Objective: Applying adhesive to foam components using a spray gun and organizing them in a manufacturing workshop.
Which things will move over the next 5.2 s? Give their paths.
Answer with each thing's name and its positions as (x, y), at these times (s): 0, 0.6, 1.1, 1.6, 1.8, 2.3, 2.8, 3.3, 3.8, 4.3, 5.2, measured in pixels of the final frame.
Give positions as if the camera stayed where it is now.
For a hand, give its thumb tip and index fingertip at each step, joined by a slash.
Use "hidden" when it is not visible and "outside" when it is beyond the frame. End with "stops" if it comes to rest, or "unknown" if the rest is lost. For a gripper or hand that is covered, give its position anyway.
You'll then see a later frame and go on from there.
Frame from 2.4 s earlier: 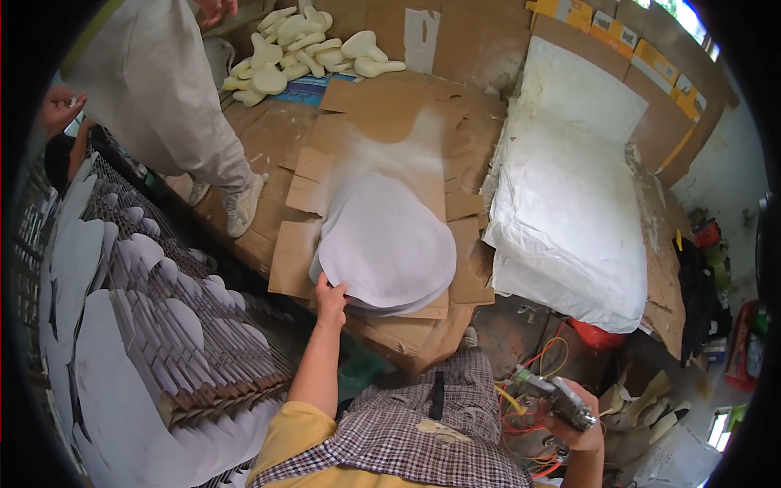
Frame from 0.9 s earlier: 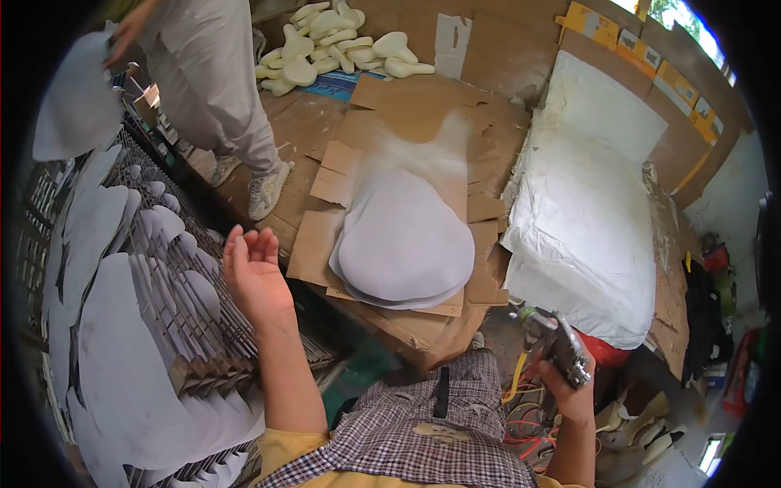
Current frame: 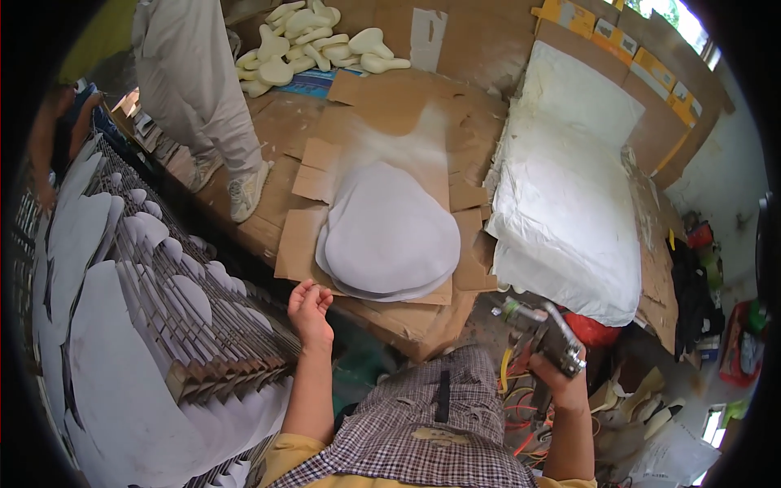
metal spray gun: (555, 335) (580, 309) (560, 355) (570, 350) (557, 373) (574, 347) (584, 364) (556, 315) (543, 361) (552, 296) (547, 342)
grey-backed brown saddle cover: (392, 231) (392, 231) (393, 232) (392, 231) (392, 233) (351, 158) (146, 42) hidden hidden hidden hidden
left hand: (315, 286)/(310, 282) (328, 281)/(322, 273) (336, 272)/(330, 267) (347, 266)/(335, 259) (350, 269)/(340, 259) (248, 105)/(232, 97) (148, 124)/(133, 120) (234, 223)/(211, 211) (262, 267)/(244, 255) (301, 276)/(291, 267) (334, 270)/(329, 264)
right hand: (529, 362)/(537, 316) (568, 335)/(566, 292) (544, 377)/(543, 337) (548, 370)/(560, 330) (541, 397)/(545, 356) (561, 369)/(563, 331) (568, 387)/(568, 346) (532, 332)/(539, 292) (529, 387)/(529, 343) (533, 317)/(538, 282) (532, 368)/(533, 324)

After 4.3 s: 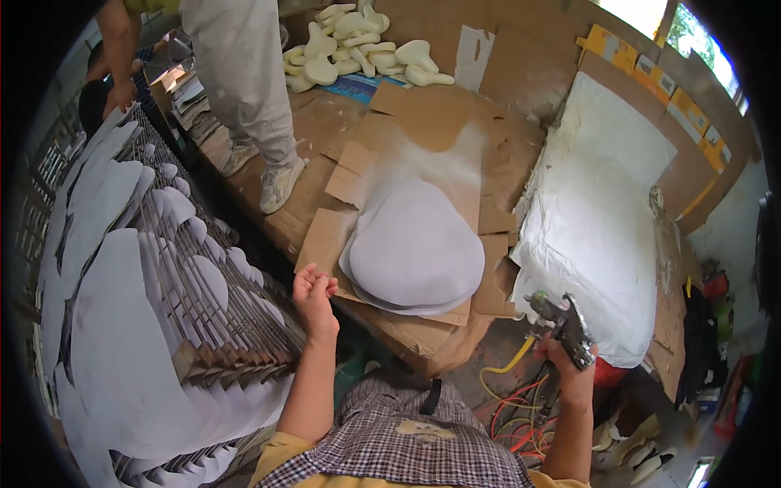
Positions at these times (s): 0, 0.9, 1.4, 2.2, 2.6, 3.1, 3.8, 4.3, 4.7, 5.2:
metal spray gun: (569, 329) (557, 374) (581, 369) (558, 368) (547, 368) (556, 395) (538, 381) (578, 387) (559, 385) (566, 366)
grey-backed brown saddle cover: (415, 244) (419, 242) (418, 242) (406, 234) (325, 143) (197, 43) (58, 285) (63, 408) hidden hidden
left hand: (324, 276)/(315, 266) (355, 275)/(352, 268) (362, 266)/(350, 256) (412, 215)/(402, 194) (373, 68)/(333, 37) (211, 81)/(184, 83) (264, 273)/(277, 265) (302, 268)/(310, 264) (331, 274)/(330, 270) (357, 278)/(351, 267)
right hand: (547, 348)/(557, 313) (539, 398)/(546, 355) (558, 385)/(573, 347) (551, 387)/(559, 361) (537, 387)/(543, 362) (535, 418)/(544, 376) (514, 405)/(522, 361) (557, 401)/(571, 368) (537, 407)/(549, 362) (544, 388)/(555, 348)

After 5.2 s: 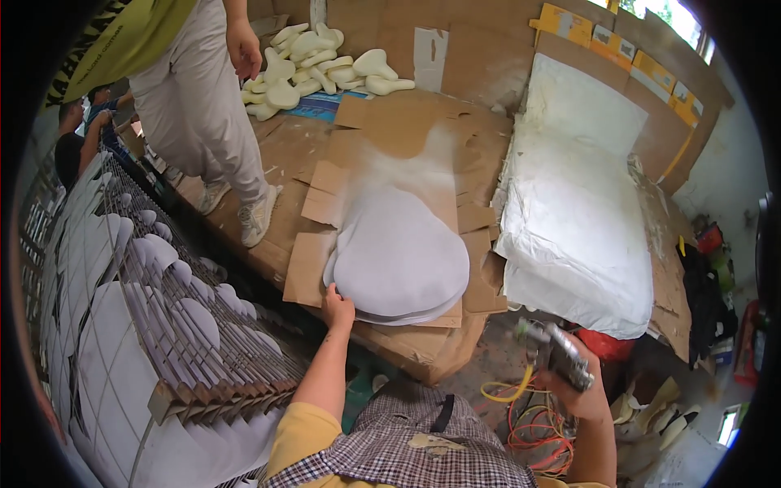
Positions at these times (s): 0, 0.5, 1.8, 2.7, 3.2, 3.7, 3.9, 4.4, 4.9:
metal spray gun: (563, 353) (564, 377) hidden (564, 365) (575, 402) (567, 387) (570, 370) (577, 382) (575, 395)
grey-backed brown saddle cover: (399, 255) (398, 255) (342, 213) (103, 391) stops
left hand: (345, 297)/(337, 287) (342, 289)/(336, 283) (338, 185)/(322, 169) (260, 268)/(246, 253) (300, 290)/(292, 279) (339, 298)/(332, 287) (342, 298)/(334, 286) (347, 295)/(343, 293) (345, 288)/(337, 285)
right hand: (544, 378)/(549, 336) (549, 403)/(550, 361) (562, 388)/(566, 362) (544, 394)/(550, 349) (556, 425)/(564, 383) (550, 409)/(555, 368) (552, 392)/(556, 351) (556, 400)/(569, 357) (559, 418)/(566, 377)

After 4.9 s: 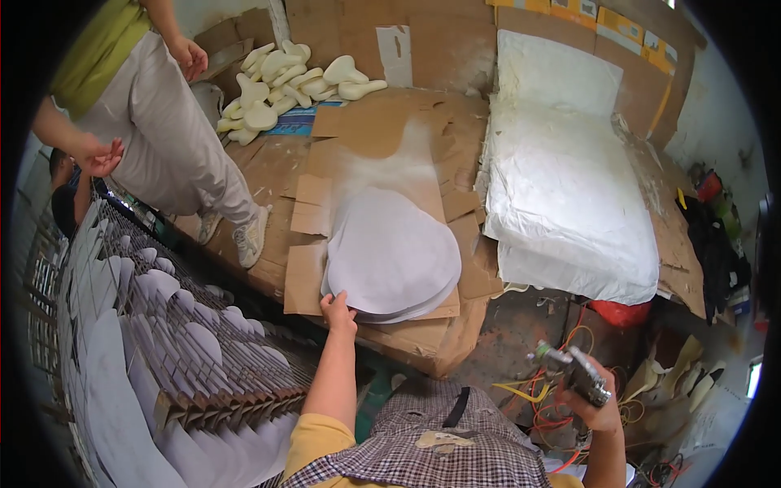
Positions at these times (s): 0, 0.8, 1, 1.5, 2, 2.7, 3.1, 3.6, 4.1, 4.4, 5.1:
metal spray gun: (580, 373) (571, 378) (590, 363) (551, 348) (575, 380) (562, 320) (570, 330) (554, 360) (577, 354) (585, 371) (584, 367)
grey-backed brown saddle cover: (393, 253) (299, 243) (262, 257) (87, 295) (87, 295) (87, 295) (87, 295) hidden hidden hidden hidden
grey-backed brown saddle cover: hidden (391, 252) (391, 252) (391, 252) (391, 252) (391, 252) (391, 252) (391, 252) (395, 253) (392, 251) (319, 220)
left hand: (344, 294)/(336, 291) (253, 226)/(236, 205) (191, 244)/(174, 227) (221, 276)/(210, 260) (272, 300)/(262, 288) (320, 306)/(312, 299) (341, 303)/(334, 292) (342, 299)/(334, 292) (346, 288)/(347, 286) (347, 290)/(337, 287) (288, 229)/(267, 209)
right hand: (565, 399)/(567, 355) (554, 406)/(559, 360) (572, 385)/(578, 340) (533, 374)/(536, 320) (556, 408)/(562, 361) (544, 343)/(551, 301) (551, 362)/(554, 312) (543, 386)/(535, 341) (556, 382)/(564, 332) (565, 395)/(574, 349) (566, 391)/(573, 346)

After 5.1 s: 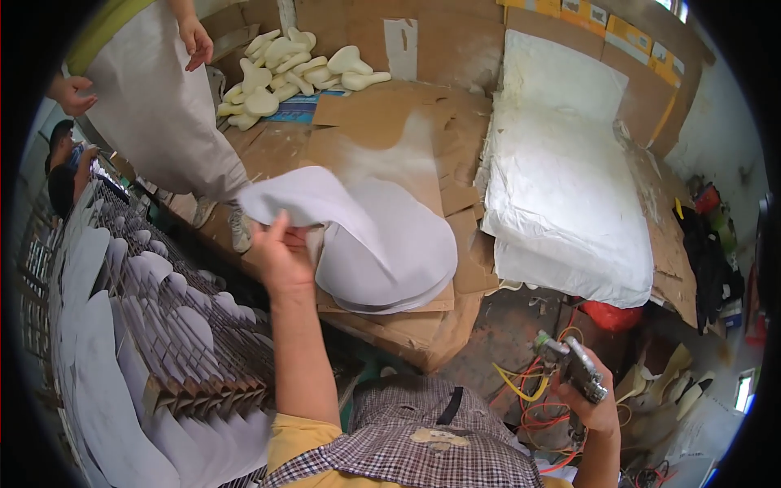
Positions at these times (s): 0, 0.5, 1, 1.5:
metal spray gun: (578, 366) (584, 380) (542, 338) (568, 366)
grey-backed brown saddle cover: (317, 205) (254, 257) (79, 152) hidden
left hand: (284, 214)/(264, 193) (183, 242)/(166, 227) (193, 273)/(178, 258) (293, 286)/(283, 274)
right hand: (560, 390)/(568, 345) (566, 403)/(569, 361) (518, 367)/(522, 317) (552, 392)/(556, 347)

